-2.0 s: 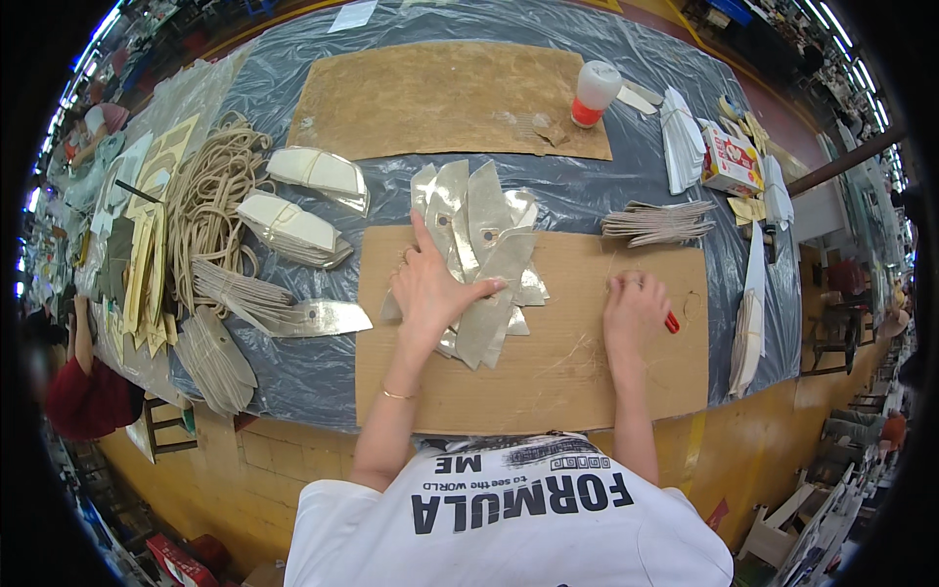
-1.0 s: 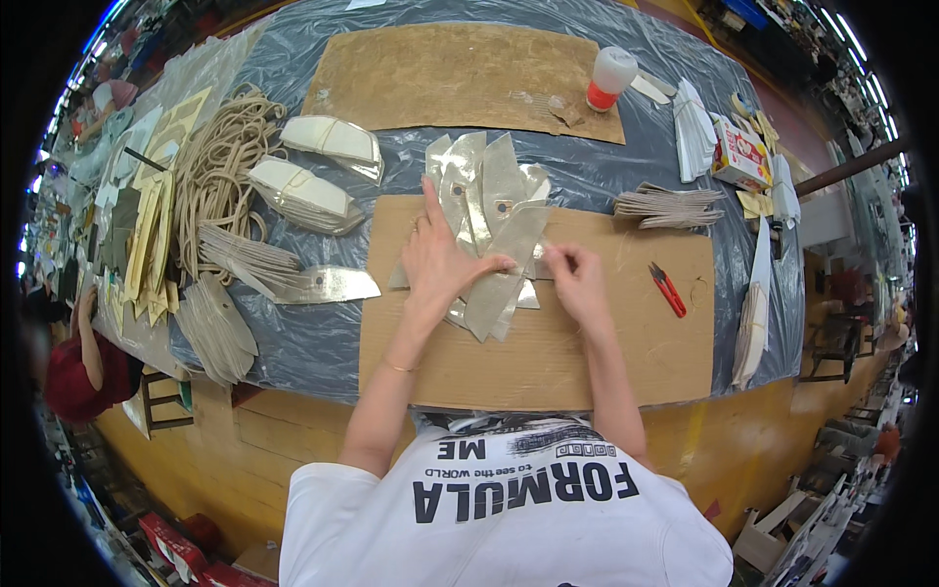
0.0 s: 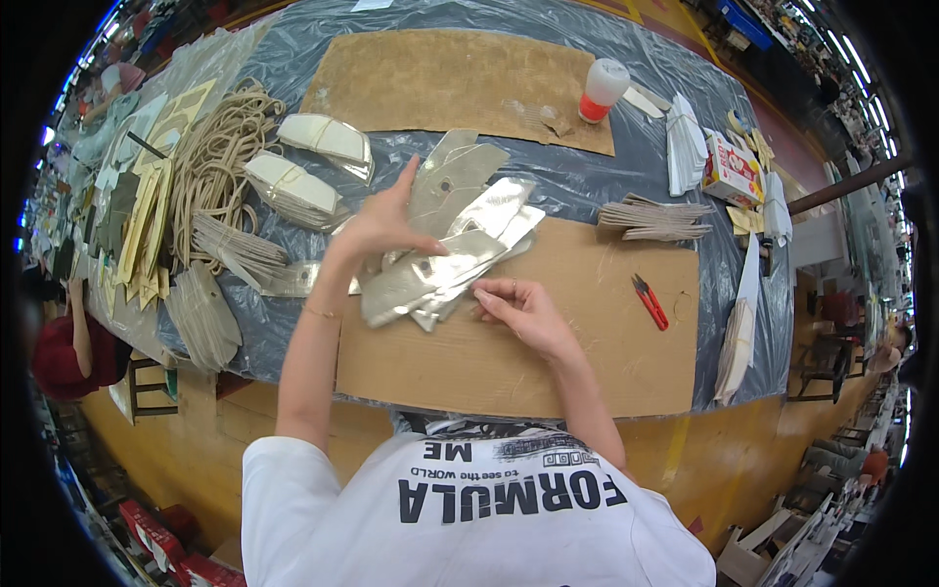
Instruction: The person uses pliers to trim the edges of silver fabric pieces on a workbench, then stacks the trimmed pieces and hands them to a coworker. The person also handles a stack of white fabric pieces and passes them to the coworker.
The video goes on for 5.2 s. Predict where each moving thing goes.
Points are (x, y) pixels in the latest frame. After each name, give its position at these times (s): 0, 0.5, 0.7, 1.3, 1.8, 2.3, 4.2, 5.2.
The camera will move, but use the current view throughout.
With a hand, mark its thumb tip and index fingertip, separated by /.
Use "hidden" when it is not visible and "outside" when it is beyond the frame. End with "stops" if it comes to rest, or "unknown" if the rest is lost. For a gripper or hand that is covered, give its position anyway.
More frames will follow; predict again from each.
stack of silver fabric pieces: (448, 235) (447, 234) (444, 229) (445, 220) (442, 223) (442, 223) (465, 342) (468, 318)
left hand: (445, 251)/(409, 158) (469, 279)/(456, 206) (463, 268)/(449, 204) (457, 259)/(445, 201) (468, 266)/(442, 202) (374, 282)/(320, 255) (467, 354)/(478, 326) (468, 317)/(468, 274)
right hand: (483, 296)/(478, 281) (525, 263)/(534, 246) (534, 259)/(549, 242) (498, 258)/(496, 270) (613, 286)/(623, 272) (565, 275)/(580, 251) (501, 271)/(507, 226) (519, 274)/(521, 260)

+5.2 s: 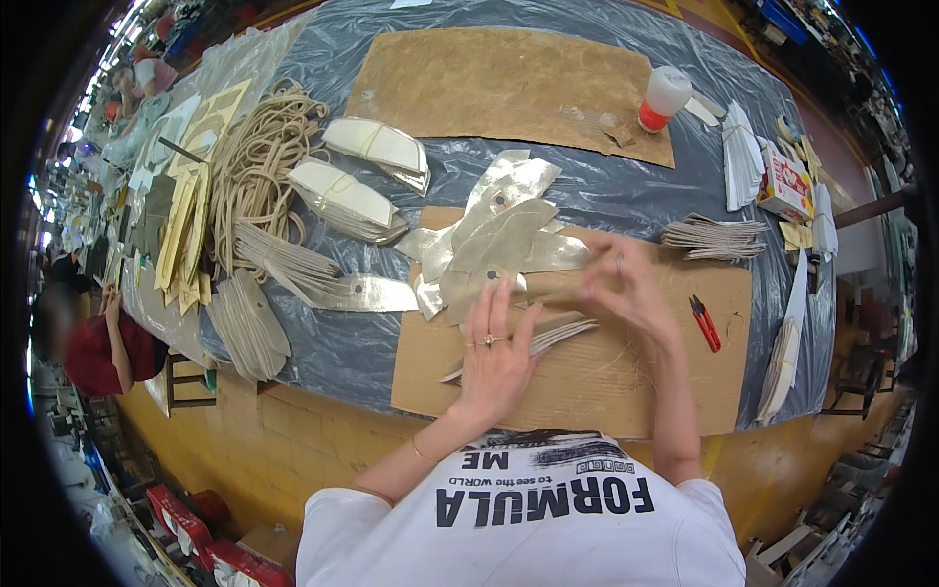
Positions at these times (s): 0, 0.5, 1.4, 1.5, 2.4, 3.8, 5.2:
left hand: (527, 335)/(531, 294) (531, 370)/(528, 329) (531, 351)/(539, 330) (529, 359)/(538, 335) (530, 360)/(532, 321) (520, 363)/(532, 322) (540, 366)/(532, 311)
right hand: (580, 292)/(583, 278) (526, 250)/(529, 221) (549, 334)/(552, 318) (541, 327)/(534, 304) (518, 226)/(485, 183) (507, 241)/(488, 187) (518, 268)/(526, 233)

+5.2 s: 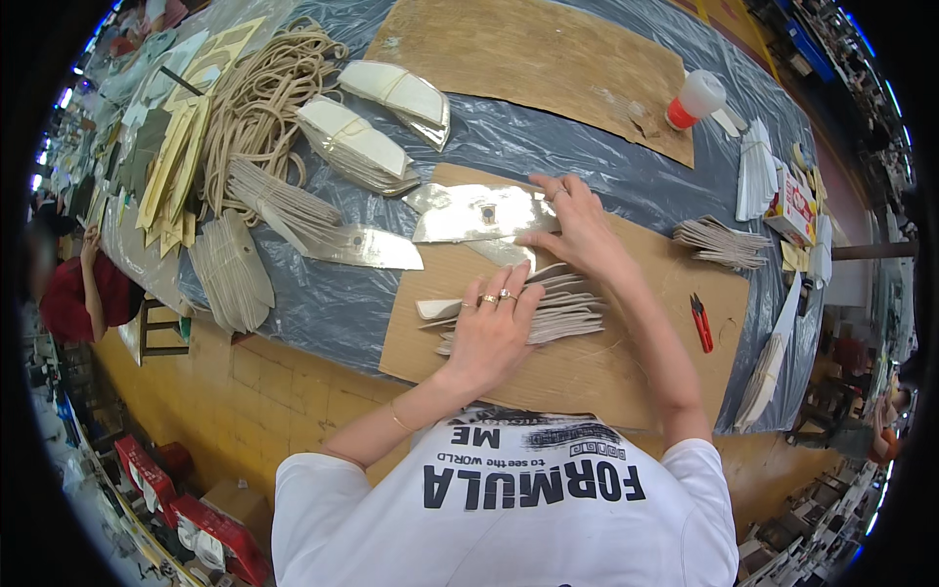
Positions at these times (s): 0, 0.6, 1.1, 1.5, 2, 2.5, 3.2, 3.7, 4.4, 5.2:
stack of silver fabric pieces: (525, 313) (522, 323) (524, 324) (525, 321) (527, 331) (525, 336) (526, 334) (526, 329) (529, 330) (540, 324)
left hand: (536, 343)/(538, 285) (530, 332)/(534, 309) (529, 336)/(538, 312) (523, 352)/(540, 312) (519, 358)/(537, 309) (522, 360)/(542, 306) (523, 360)/(538, 309) (533, 347)/(542, 287) (536, 364)/(539, 275) (521, 341)/(508, 282)
right hand: (527, 239)/(539, 205) (525, 215)/(542, 193) (552, 235)/(553, 220) (557, 267)/(556, 255) (538, 263)/(558, 212) (556, 294)/(563, 286) (579, 323)/(566, 300) (550, 284)/(546, 268) (547, 377)/(556, 299) (558, 359)/(573, 287)

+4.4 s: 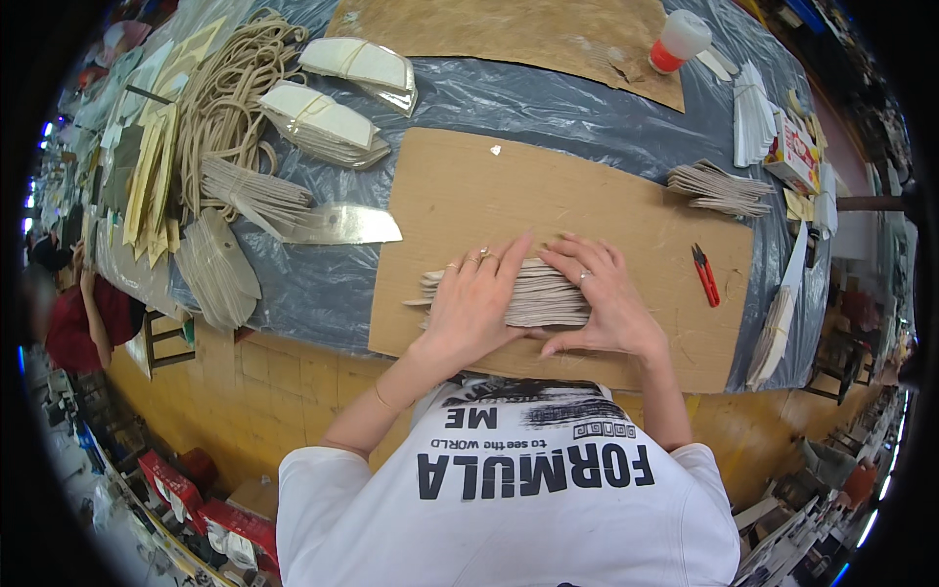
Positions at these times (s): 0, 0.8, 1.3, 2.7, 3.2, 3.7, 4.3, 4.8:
stack of silver fabric pieces: (521, 293) (531, 286) (532, 278) (539, 275) (524, 282) (538, 277) (525, 270) (496, 259)
left hand: (532, 329)/(526, 234) (512, 306)/(492, 245) (487, 283)/(495, 244) (515, 276)/(508, 231) (488, 267)/(495, 230) (523, 318)/(507, 250) (516, 301)/(494, 235) (487, 290)/(485, 259)
right hand: (544, 342)/(546, 258) (555, 322)/(563, 244) (559, 320)/(562, 283) (551, 318)/(535, 298) (561, 315)/(553, 288) (556, 320)/(619, 205) (517, 305)/(545, 241) (731, 276)/(736, 278)

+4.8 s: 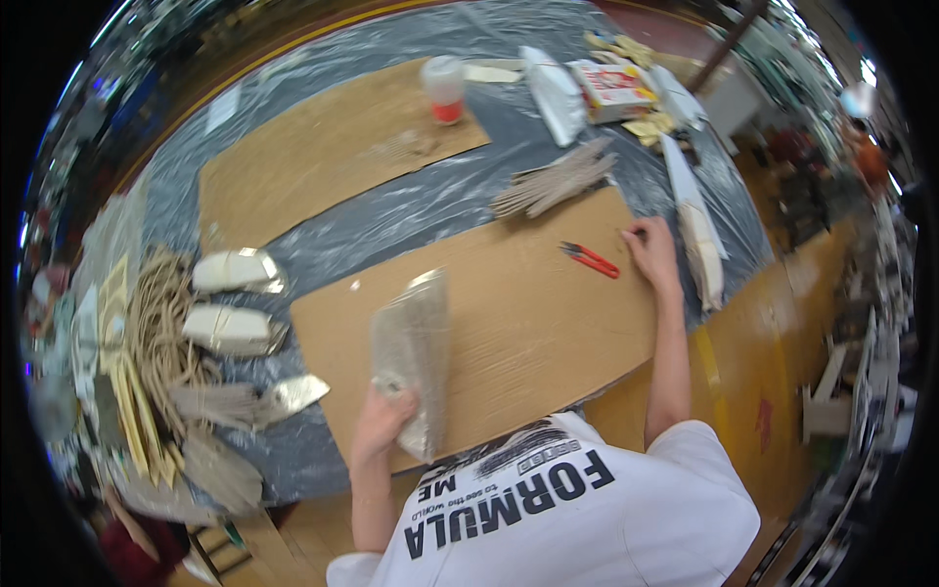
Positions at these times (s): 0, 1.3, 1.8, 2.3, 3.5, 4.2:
stack of silver fabric pieces: (411, 364) (443, 354) (450, 346) (433, 365) (461, 376) (437, 395)
left hand: (415, 392)/(405, 368) (409, 359)/(426, 341) (410, 354)/(426, 339) (385, 353)/(437, 339) (415, 380)/(421, 357) (412, 408)/(417, 365)
right hand: (629, 235)/(635, 233) (450, 323)/(452, 315) (471, 307)/(474, 296) (460, 405)/(440, 403) (430, 447)/(359, 399) (470, 363)/(419, 316)

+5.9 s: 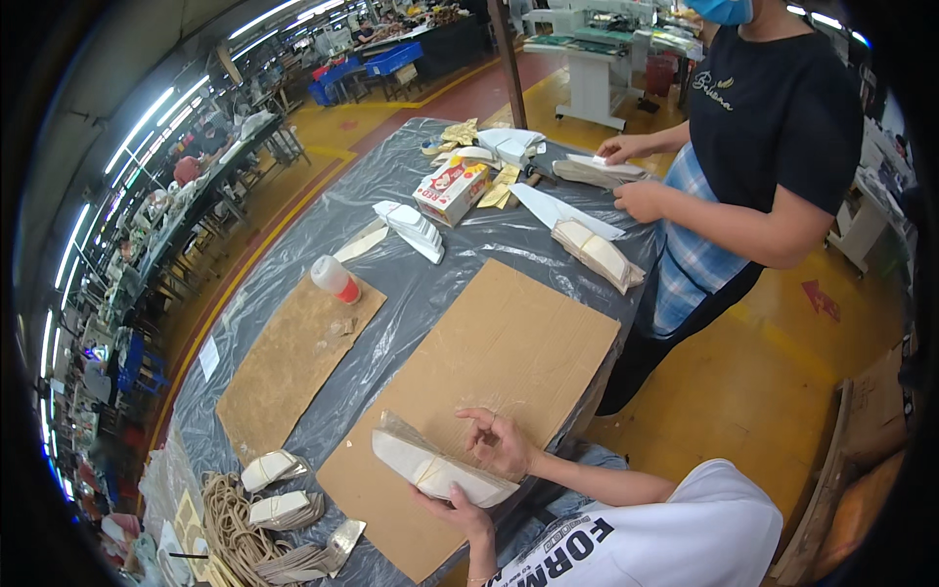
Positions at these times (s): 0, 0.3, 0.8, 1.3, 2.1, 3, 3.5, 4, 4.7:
left hand: (456, 481)/(411, 473) (443, 488)/(391, 487) (454, 485)/(398, 485) (455, 484)/(405, 480) (432, 495)/(390, 496) (445, 490)/(399, 494) unknown
right hand: (469, 449)/(459, 416) (491, 395)/(495, 369) (602, 279)/(616, 250) (612, 265)/(626, 249) (634, 279)/(627, 263) (596, 230)/(597, 217) (486, 166)/(480, 152) (482, 138)/(487, 144) (513, 146)/(509, 155)

